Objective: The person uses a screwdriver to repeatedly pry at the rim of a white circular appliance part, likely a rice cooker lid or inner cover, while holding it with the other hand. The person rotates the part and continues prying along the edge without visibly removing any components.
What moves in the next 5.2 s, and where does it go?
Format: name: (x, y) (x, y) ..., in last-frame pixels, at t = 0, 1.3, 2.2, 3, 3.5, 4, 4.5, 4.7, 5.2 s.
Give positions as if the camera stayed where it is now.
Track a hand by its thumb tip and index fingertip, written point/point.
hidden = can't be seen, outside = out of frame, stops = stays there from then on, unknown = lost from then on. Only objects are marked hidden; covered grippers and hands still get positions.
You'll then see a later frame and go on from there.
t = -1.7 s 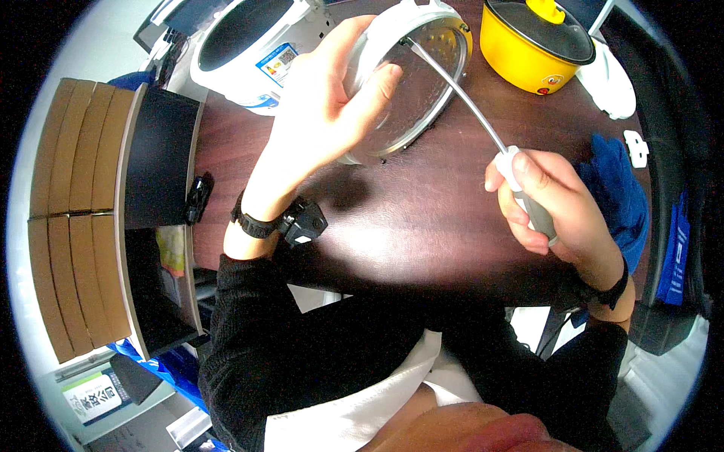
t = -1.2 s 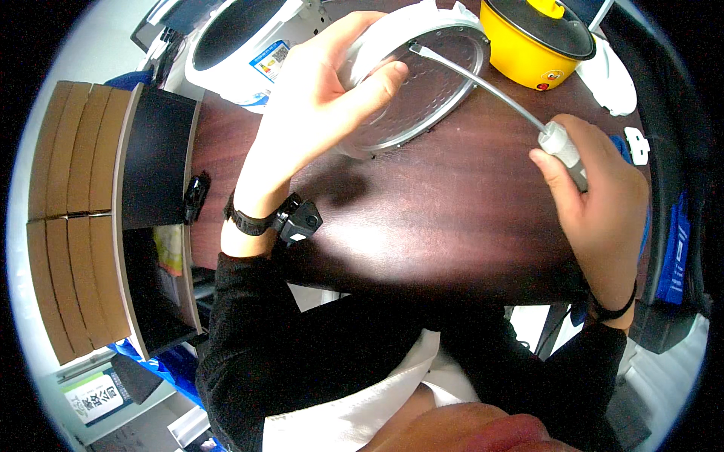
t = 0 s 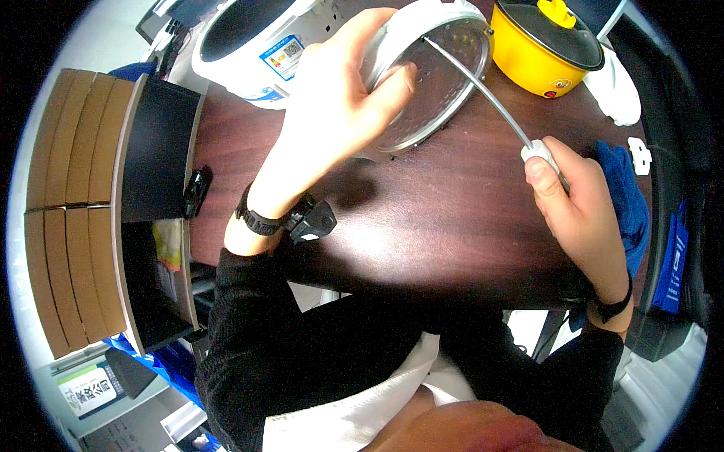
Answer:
round white and metal inner lid: (423, 79) (424, 96) (404, 96) (417, 100) (411, 98) (406, 94) (410, 93) (382, 81) (378, 113)
gray-handled flathead screwdriver: (517, 129) (538, 129) (495, 140) (538, 122) (512, 127) (505, 146) (508, 146) (502, 133) (512, 143)
left hand: (403, 69)/(394, 22) (412, 87)/(403, 38) (407, 78)/(386, 27) (412, 93)/(399, 37) (393, 82)/(396, 33) (417, 62)/(395, 38) (415, 62)/(393, 37) (412, 62)/(388, 34) (422, 71)/(412, 48)
right hand: (525, 159)/(539, 180) (548, 163)/(568, 145) (511, 158)/(502, 200) (544, 153)/(567, 133) (516, 158)/(529, 165) (522, 164)/(509, 195) (523, 170)/(512, 198) (519, 165)/(510, 187) (532, 171)/(521, 188)

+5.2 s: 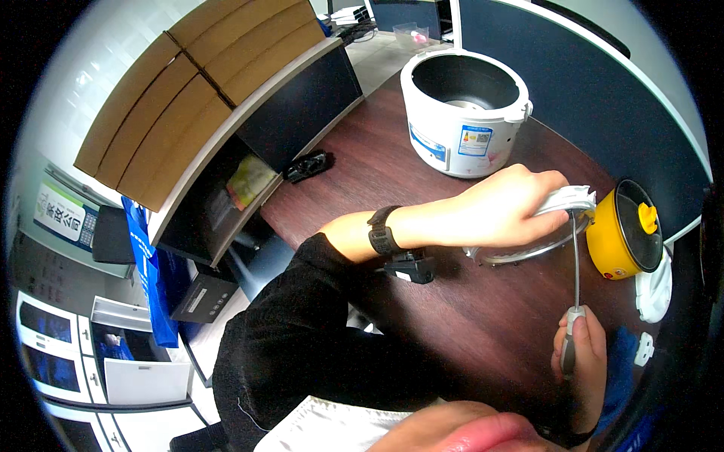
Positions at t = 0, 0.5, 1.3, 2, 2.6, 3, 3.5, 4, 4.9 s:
round white and metal inner lid: (536, 231) (533, 230) (515, 276) (515, 276) (515, 276) (515, 276) (512, 273) (546, 265) (558, 270)
gray-handled flathead screwdriver: (577, 292) (596, 287) (582, 306) (583, 310) (582, 312) (582, 308) (582, 307) (591, 289) (585, 309)
left hand: (565, 220)/(564, 199) (561, 217)/(556, 192) (525, 218)/(516, 202) (509, 217)/(513, 203) (522, 190)/(526, 175) (500, 218)/(499, 196) (498, 219)/(494, 206) (529, 202)/(532, 181) (548, 245)/(560, 210)
right hand: (579, 315)/(565, 324) (592, 319)/(591, 323) (577, 321)/(587, 332) (579, 324)/(590, 332) (578, 323)/(590, 331) (578, 323)/(591, 329) (578, 324)/(591, 328) (585, 311)/(592, 313) (583, 336)/(595, 327)

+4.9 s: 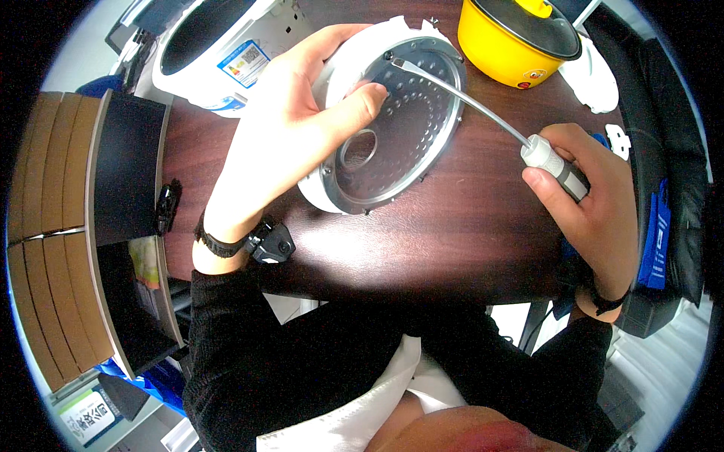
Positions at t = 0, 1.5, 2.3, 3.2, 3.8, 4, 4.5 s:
round white and metal inner lid: (387, 119) (341, 109) (356, 105) (369, 112) (346, 114) (340, 113) (335, 111)
gray-handled flathead screwdriver: (514, 132) (482, 143) (495, 123) (516, 120) (492, 109) (487, 110) (481, 119)
left hand: (385, 91)/(376, 39) (356, 90)/(362, 17) (361, 89)/(364, 25) (363, 99)/(379, 27) (351, 89)/(361, 14) (347, 95)/(359, 11) (347, 90)/(354, 14)
right hand: (535, 170)/(544, 148) (495, 180)/(498, 196) (503, 165)/(521, 147) (528, 158)/(544, 142) (505, 143)/(507, 145) (500, 139)/(500, 157) (498, 133)/(486, 163)

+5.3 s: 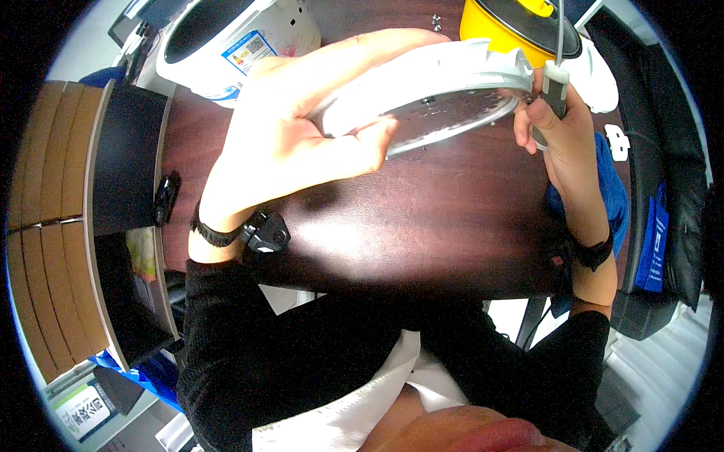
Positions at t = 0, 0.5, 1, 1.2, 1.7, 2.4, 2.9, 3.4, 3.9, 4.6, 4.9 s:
round white and metal inner lid: (428, 95) (439, 100) (429, 88) (434, 95) (443, 85) (408, 75) (403, 76) (403, 77) (396, 94) (381, 85) (386, 79)
gray-handled flathead screwdriver: (559, 61) (593, 85) (565, 71) (566, 84) (564, 53) (528, 94) (517, 111) (518, 119) (517, 132) (499, 143) (495, 135)
left hand: (390, 133)/(417, 43) (406, 134)/(413, 85) (407, 115)/(401, 69) (411, 129)/(404, 83) (399, 67)/(394, 48) (388, 61)/(379, 25) (394, 67)/(385, 21) (393, 77)/(382, 29) (386, 86)/(378, 40) (379, 75)/(362, 14) (380, 76)/(364, 20)
right hand: (520, 97)/(521, 90) (517, 115)/(537, 82) (509, 110)/(522, 84) (508, 126)/(519, 94) (526, 82)/(536, 83) (535, 129)/(555, 110) (521, 144)/(538, 124) (521, 154)/(538, 139) (520, 164)/(537, 155) (520, 134)/(511, 207) (508, 152)/(498, 170)

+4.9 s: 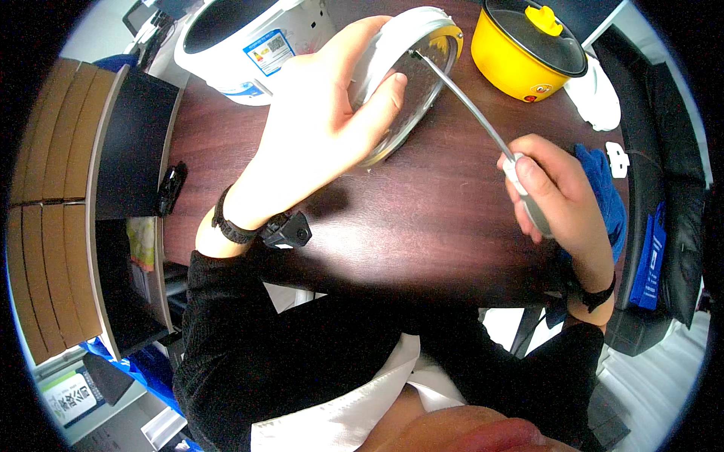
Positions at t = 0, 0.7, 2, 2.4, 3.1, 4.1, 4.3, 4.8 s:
round white and metal inner lid: (405, 86) (391, 66) (403, 91) (405, 91) (395, 90) (404, 99) (401, 97) (387, 86)
gray-handled flathead screwdriver: (502, 145) (502, 150) (518, 129) (517, 132) (502, 124) (514, 138) (502, 144) (493, 142)
left hand: (400, 82)/(389, 29) (401, 80)/(390, 20) (402, 82)/(389, 29) (391, 89)/(393, 30) (396, 80)/(389, 24) (406, 88)/(394, 33) (398, 90)/(386, 34) (383, 79)/(381, 19)
right hand: (514, 161)/(504, 178) (529, 139)/(491, 191) (519, 159)/(533, 128) (520, 167)/(529, 137) (502, 157)/(512, 128) (509, 172)/(525, 141) (502, 180)/(504, 157) (511, 186)/(490, 151)

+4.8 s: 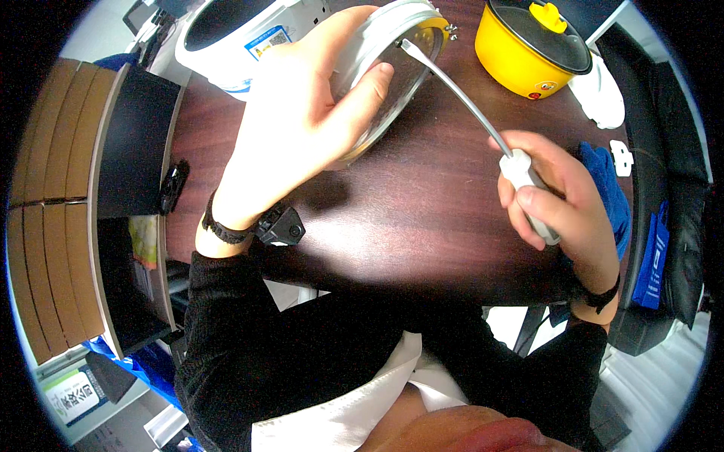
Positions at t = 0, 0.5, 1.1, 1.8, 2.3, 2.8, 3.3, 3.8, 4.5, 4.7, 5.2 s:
round white and metal inner lid: (391, 81) (373, 94) (380, 94) (392, 91) (381, 87) (383, 89) (384, 89) (378, 88) (381, 87) (378, 89) (381, 93)
gray-handled flathead screwdriver: (499, 139) (529, 111) (521, 112) (522, 120) (515, 118) (527, 115) (524, 118) (499, 126) (512, 115) (517, 110) (519, 114)
left hand: (387, 74)/(385, 14) (383, 50)/(375, 15) (396, 66)/(382, 19) (391, 83)/(383, 20) (388, 77)/(384, 15) (387, 90)/(387, 19) (393, 97)/(393, 21) (383, 88)/(369, 17) (386, 70)/(372, 12) (379, 72)/(367, 15) (387, 84)/(385, 20)
right hand: (517, 184)/(495, 148) (554, 159)/(566, 118) (553, 157)/(563, 120) (549, 168)/(558, 131) (544, 164)/(548, 131) (552, 158)/(563, 126) (548, 159)/(558, 129) (526, 152)/(502, 169) (539, 151)/(532, 150) (538, 149)/(551, 127) (539, 153)/(554, 127)

